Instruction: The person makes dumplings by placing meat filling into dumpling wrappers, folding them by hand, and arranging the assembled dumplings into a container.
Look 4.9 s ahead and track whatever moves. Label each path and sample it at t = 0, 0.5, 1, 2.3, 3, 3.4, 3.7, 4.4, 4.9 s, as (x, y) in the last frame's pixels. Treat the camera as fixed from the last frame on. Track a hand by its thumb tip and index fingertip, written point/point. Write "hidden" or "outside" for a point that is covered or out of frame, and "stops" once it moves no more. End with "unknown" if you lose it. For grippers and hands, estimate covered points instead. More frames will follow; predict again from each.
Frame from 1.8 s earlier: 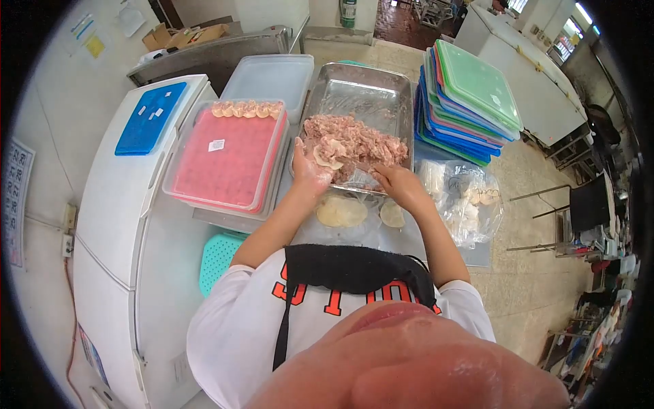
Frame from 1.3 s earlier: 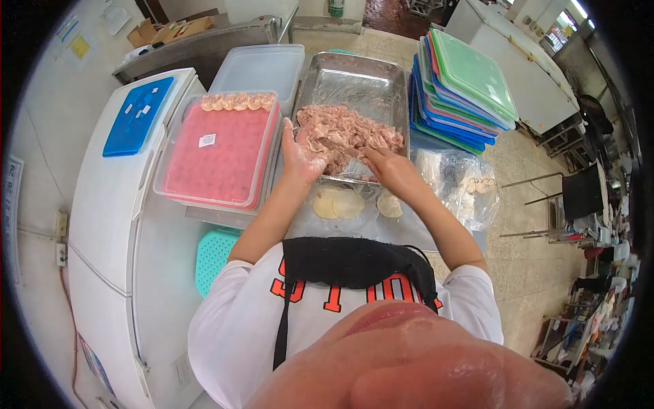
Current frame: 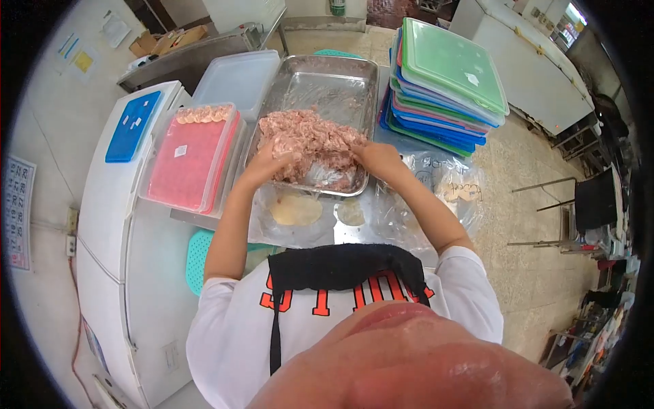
metal filling spreader: (342, 148) (325, 143) (260, 152) (309, 166) (337, 176) (327, 181) (327, 167) (288, 159) (315, 144)
round dumpling wrapper / meat dumpling: (286, 147) (285, 147) (233, 146) (183, 116) (176, 119) stops
round dumpling wrapper / meat dumpling: hidden hidden hidden hidden (305, 209) (304, 207) (291, 181) (265, 149) (267, 138)
left hand: (294, 157)/(287, 136) (294, 162)/(293, 142) (243, 161)/(246, 132) (178, 121)/(178, 101) (307, 220)/(309, 208) (304, 203)/(306, 197) (285, 174)/(290, 169) (238, 127)/(270, 124) (264, 133)/(274, 116)
right hand: (361, 153)/(358, 145) (344, 156)/(343, 142) (286, 163)/(285, 147) (321, 171)/(334, 173) (355, 177)/(359, 175) (339, 184)/(345, 184) (331, 167)/(336, 173) (305, 165)/(306, 154) (323, 147)/(326, 139)

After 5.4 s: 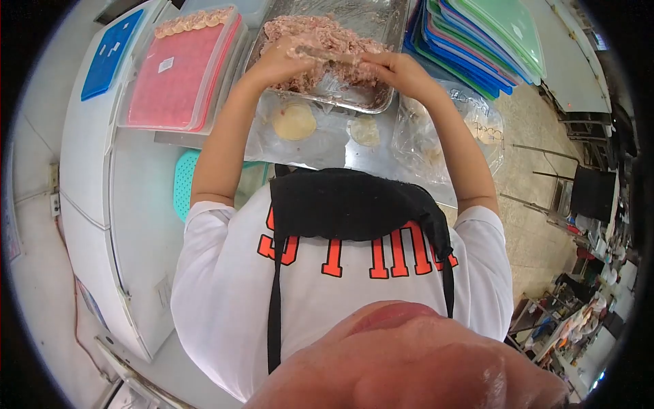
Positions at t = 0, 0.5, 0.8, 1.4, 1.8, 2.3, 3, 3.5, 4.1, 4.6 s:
metal filling spreader: (340, 58) (377, 53) (347, 59) (359, 56) (317, 50) (255, 55) (297, 73) (317, 70) (372, 83) (372, 105)
round dumpling wrapper / meat dumpling: (299, 50) (294, 47) (297, 48) (286, 49) (273, 44) (201, 48) (155, 27) (153, 33) stops
left hand: (316, 61)/(316, 42) (312, 48)/(306, 37) (318, 60)/(316, 45) (308, 59)/(304, 33) (288, 55)/(282, 36) (211, 61)/(211, 35) (159, 28)/(154, 13) (151, 32)/(149, 24) (322, 155)/(330, 148) (332, 141)/(335, 138)
right hand: (367, 64)/(361, 56) (388, 61)/(383, 53) (368, 72)/(359, 60) (377, 70)/(370, 57) (335, 59)/(331, 44) (277, 70)/(280, 54) (295, 85)/(306, 77) (317, 78)/(324, 69) (402, 75)/(415, 81) (391, 99)/(397, 101)

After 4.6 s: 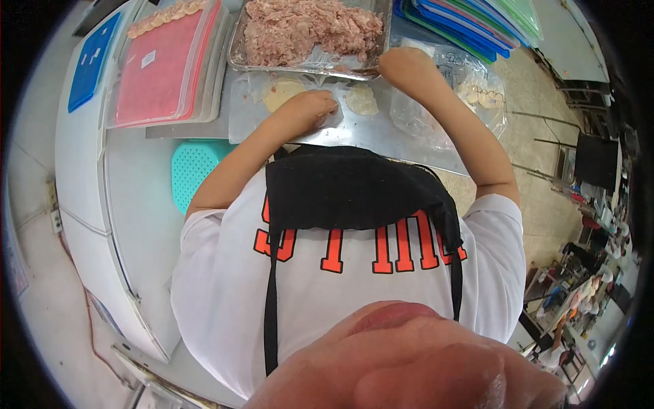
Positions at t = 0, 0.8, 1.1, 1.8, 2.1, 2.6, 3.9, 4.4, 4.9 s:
metal filling spreader: (366, 71) (357, 29) (325, 43) (312, 65) (310, 60) (325, 22) (338, 15) (353, 18) (357, 20)
round dumpling wrapper / meat dumpling: hidden (288, 96) (283, 91) (279, 91) (283, 92) (262, 46) (283, 2) (282, 19) (282, 17)
left hand: (327, 112)/(330, 108) (278, 82)/(280, 68) (282, 95)/(280, 85) (275, 95)/(272, 87) (285, 100)/(283, 96) (252, 42)/(260, 38) (300, 10)/outside (305, 27)/(295, 13) (302, 30)/(288, 0)
right hand: (386, 63)/(392, 64) (374, 23)/(385, 24) (336, 26)/(342, 27) (334, 55)/(338, 55) (326, 56)/(334, 56) (337, 24)/(332, 36) (357, 21)/(347, 29) (366, 27)/(357, 12) (381, 28)/(371, 21)

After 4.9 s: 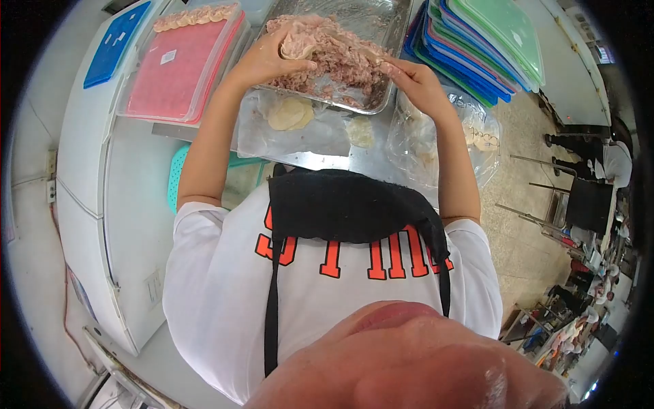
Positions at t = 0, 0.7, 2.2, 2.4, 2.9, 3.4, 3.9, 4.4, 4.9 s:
metal filling spreader: (366, 56) (314, 49) (343, 79) (369, 79) (349, 95) (331, 88) (310, 73) (333, 92) (334, 62)
round dumpling wrapper / meat dumpling: (297, 44) (251, 41) (221, 23) stops
round dumpling wrapper / meat dumpling: hidden hidden hidden (281, 114) (297, 113) (277, 108) (253, 113) (255, 98) (278, 45)
left hand: (313, 60)/(305, 28) (258, 57)/(264, 24) (213, 28)/(225, 1) (235, 28)/(249, 5) (292, 116)/(291, 109) (266, 92)/(273, 93) (251, 101)/(260, 97) (255, 86)/(267, 82) (257, 18)/(286, 15)
right hand: (386, 66)/(379, 58) (330, 55)/(331, 47) (367, 93)/(372, 88) (388, 81)/(395, 85) (367, 93)/(369, 94) (351, 87)/(357, 87) (312, 68)/(321, 66) (341, 90)/(351, 97) (346, 68)/(344, 63)

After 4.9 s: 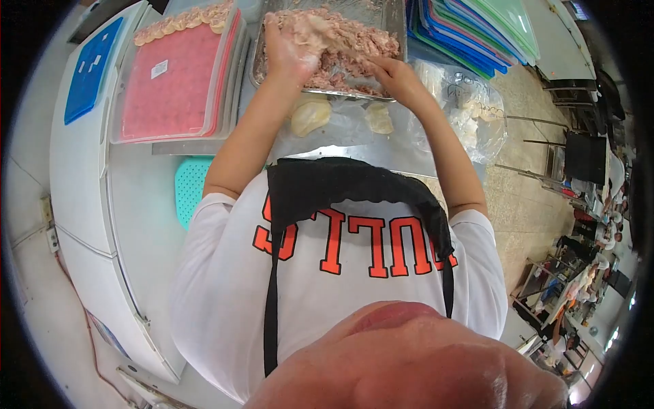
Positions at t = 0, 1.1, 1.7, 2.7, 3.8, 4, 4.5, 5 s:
metal filling spreader: (356, 54) (368, 67) (391, 49) (255, 53) (347, 68) (370, 65) (340, 58) (338, 65)
round dumpling wrapper / meat dumpling: (310, 41) (333, 57) (327, 48) (211, 55) (202, 28) stops
round dumpling wrapper / meat dumpling: hidden hidden hidden hidden hidden (305, 114) (321, 112) (314, 111)
left hand: (269, 12)/(308, 8) (344, 68)/(347, 45) (340, 62)/(333, 20) (227, 67)/(226, 43) (209, 31)/outside (206, 35)/outside (321, 119)/(320, 107) (302, 106)/(299, 101)
right hand: (372, 60)/(365, 54) (393, 70)/(381, 66) (407, 54)/(404, 46) (281, 62)/(278, 47) (354, 77)/(353, 65) (395, 69)/(398, 66) (367, 57)/(375, 58) (352, 64)/(356, 67)

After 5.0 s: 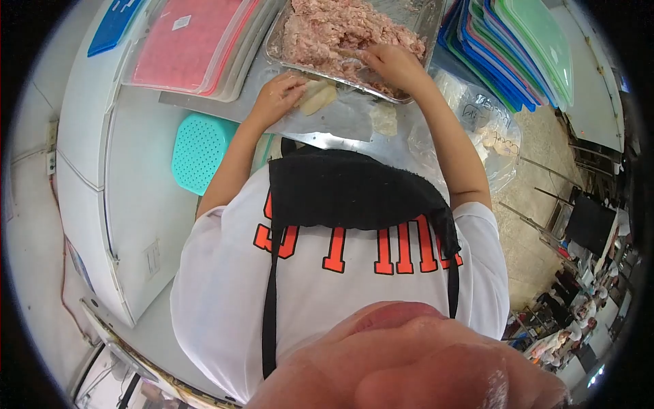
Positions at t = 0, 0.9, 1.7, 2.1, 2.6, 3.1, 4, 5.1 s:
metal filling spreader: (353, 53) (334, 59) (359, 43) (360, 41) (375, 45) (400, 43) (317, 20) (360, 53)
round dumpling wrapper / meat dumpling: (315, 94) (280, 90) (309, 30) (325, 28) (343, 30) (333, 27) (258, 19) outside
left hand: (304, 86)/(303, 81) (284, 80)/(295, 74) (275, 6)/outside outside/(336, 1) (360, 44)/(375, 16) (351, 44)/(342, 21) (273, 34)/(278, 1) outside
right hand: (366, 55)/(371, 59) (338, 56)/(351, 59) (380, 57)/(383, 50) (386, 58)/(386, 45) (409, 67)/(401, 57) (409, 57)/(409, 47) (342, 35)/(344, 20) (385, 61)/(392, 64)

